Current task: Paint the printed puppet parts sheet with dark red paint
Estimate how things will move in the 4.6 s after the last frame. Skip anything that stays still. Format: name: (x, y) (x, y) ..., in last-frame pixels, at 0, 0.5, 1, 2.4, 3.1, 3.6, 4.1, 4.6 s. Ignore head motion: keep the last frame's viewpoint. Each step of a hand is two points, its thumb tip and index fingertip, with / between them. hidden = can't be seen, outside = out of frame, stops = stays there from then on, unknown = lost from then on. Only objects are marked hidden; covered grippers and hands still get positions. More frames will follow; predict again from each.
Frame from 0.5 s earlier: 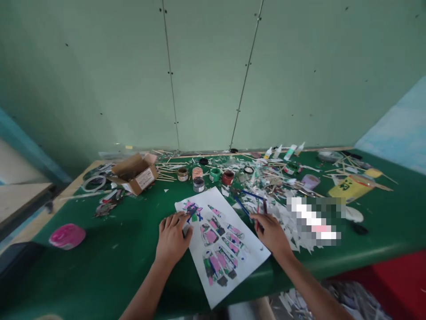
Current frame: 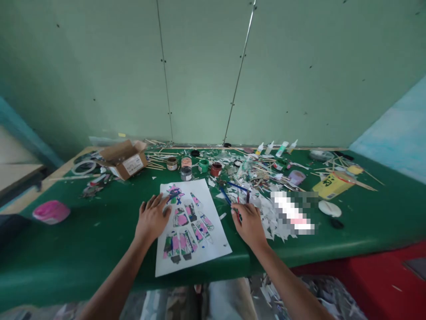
red-handled paintbrush: (238, 201) (243, 200) (221, 168) (209, 177) (206, 176) (210, 175) (219, 166) (256, 163)
left hand: (168, 206)/(169, 196) (168, 200)/(165, 191) (185, 169)/(176, 156) (189, 180)/(190, 167) (190, 178)/(189, 166) (199, 180)/(187, 165) stops
right hand: (235, 211)/(231, 208) (242, 212)/(234, 205) (220, 167)/(213, 166) (210, 173)/(205, 179) (209, 175)/(203, 178) (203, 173)/(204, 177) (211, 170)/(211, 177) (251, 164)/(249, 161)

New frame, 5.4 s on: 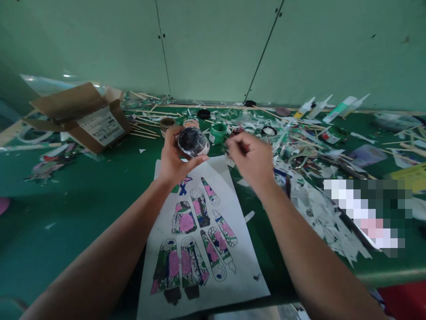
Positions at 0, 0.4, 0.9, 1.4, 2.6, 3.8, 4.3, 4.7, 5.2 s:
red-handled paintbrush: (240, 142) (301, 127) (223, 149) (223, 152) (228, 164) (222, 162) (232, 146) (256, 139) (236, 151)
black paint jar: (192, 142) (195, 144) (194, 149) (196, 150) (185, 142) (187, 146) (198, 139) stops
dark red paint jar: (237, 133) (237, 133) (237, 133) (237, 133) (237, 133) (237, 133) (237, 133) (237, 140) (213, 151)
left hand: (208, 161)/(186, 132) (208, 157)/(191, 133) (201, 155)/(198, 136) (206, 156)/(202, 137) (196, 150)/(185, 130) (197, 151)/(190, 130) (187, 151)/(181, 133) (190, 154)/(199, 154) (210, 169)/(209, 138)
right hand: (233, 140)/(231, 149) (290, 126)/(289, 118) (245, 143)/(228, 156) (234, 143)/(221, 157) (230, 136)/(229, 160) (213, 148)/(216, 166) (233, 136)/(228, 147) (237, 140)/(254, 121) (212, 161)/(221, 130)

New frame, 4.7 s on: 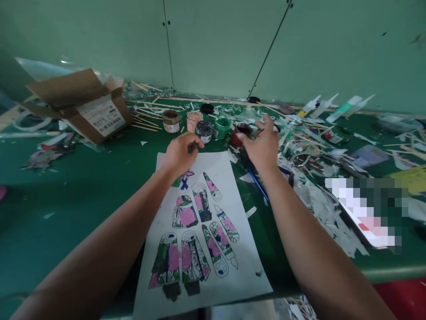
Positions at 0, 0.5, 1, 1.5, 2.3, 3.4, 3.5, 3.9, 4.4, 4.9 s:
red-handled paintbrush: (260, 135) (240, 145) (239, 139) (230, 154) (229, 146) (230, 149) (230, 148) (229, 148) (229, 148) (233, 143)
dark red paint jar: (241, 135) (217, 144) (203, 147) stops
left hand: (193, 147)/(202, 148) (213, 164)/(212, 131) (207, 157)/(209, 136) stops
right hand: (240, 135)/(259, 116) (215, 155)/(226, 123) (254, 136)/(232, 143) (229, 141)/(225, 159) (236, 128)/(228, 150) (241, 125)/(232, 149) (240, 125)/(231, 148) (239, 126)/(231, 151) (233, 129)/(226, 149) (260, 118)/(233, 143)

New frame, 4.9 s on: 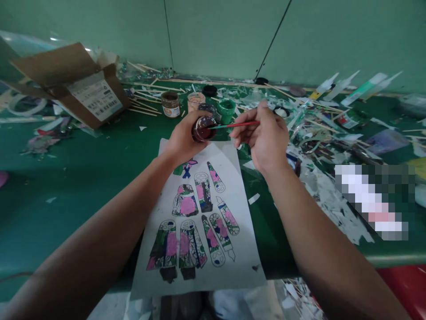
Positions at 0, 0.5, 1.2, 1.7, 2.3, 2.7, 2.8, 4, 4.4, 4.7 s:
red-handled paintbrush: (236, 124) (238, 131) (228, 146) (228, 145) (229, 145) (230, 144) (230, 144) (229, 145) (230, 145) (249, 132)
left hand: (205, 141)/(210, 117) (202, 137)/(204, 114) (206, 135)/(202, 112) (203, 137)/(203, 112) (203, 136)/(203, 112) (203, 136)/(203, 112) (203, 137)/(203, 112) (203, 137)/(203, 113) (204, 136)/(203, 113) (204, 139)/(210, 118)
right hand: (269, 92)/(237, 124) (258, 100)/(232, 133) (213, 128)/(221, 150) (214, 126)/(220, 149) (214, 127)/(220, 149) (215, 126)/(222, 149) (215, 126)/(222, 149) (213, 128)/(221, 150) (215, 127)/(222, 149) (245, 106)/(236, 134)

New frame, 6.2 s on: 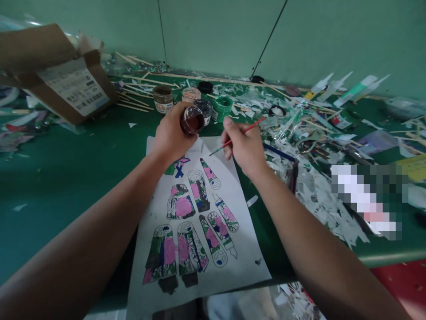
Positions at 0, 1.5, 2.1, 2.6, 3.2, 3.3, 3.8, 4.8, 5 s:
red-handled paintbrush: (236, 136) (224, 144) stops
left hand: (193, 134)/(195, 109) (195, 137)/(194, 112) (196, 140)/(199, 116) stops
right hand: (224, 114)/(225, 143) (206, 130)/(215, 151) (205, 129)/(216, 152) (204, 133)/(216, 156) (207, 134)/(218, 155) (206, 133)/(217, 155) (206, 135)/(217, 156) (207, 135)/(219, 155) (210, 129)/(216, 152)

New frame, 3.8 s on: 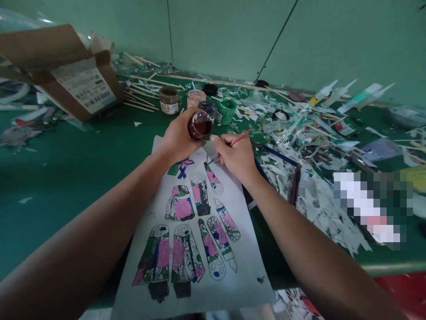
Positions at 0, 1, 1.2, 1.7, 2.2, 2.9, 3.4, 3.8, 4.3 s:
red-handled paintbrush: (229, 148) (229, 147) (230, 146) (231, 146) (231, 147) (239, 141) (242, 136) (237, 142) (229, 146)
left hand: (203, 140)/(205, 117) (203, 140)/(205, 117) (202, 140)/(205, 116) (201, 141)/(205, 116) (204, 140)/(205, 117) (202, 142)/(209, 118) (203, 142)/(214, 122) (201, 140)/(208, 117) (203, 139)/(207, 118)
right hand: (211, 136)/(221, 157) (212, 135)/(222, 156) (215, 130)/(220, 153) (212, 133)/(222, 154) (212, 134)/(223, 155) (223, 125)/(228, 148) (239, 114)/(223, 135) (227, 118)/(224, 150) (212, 132)/(219, 154)

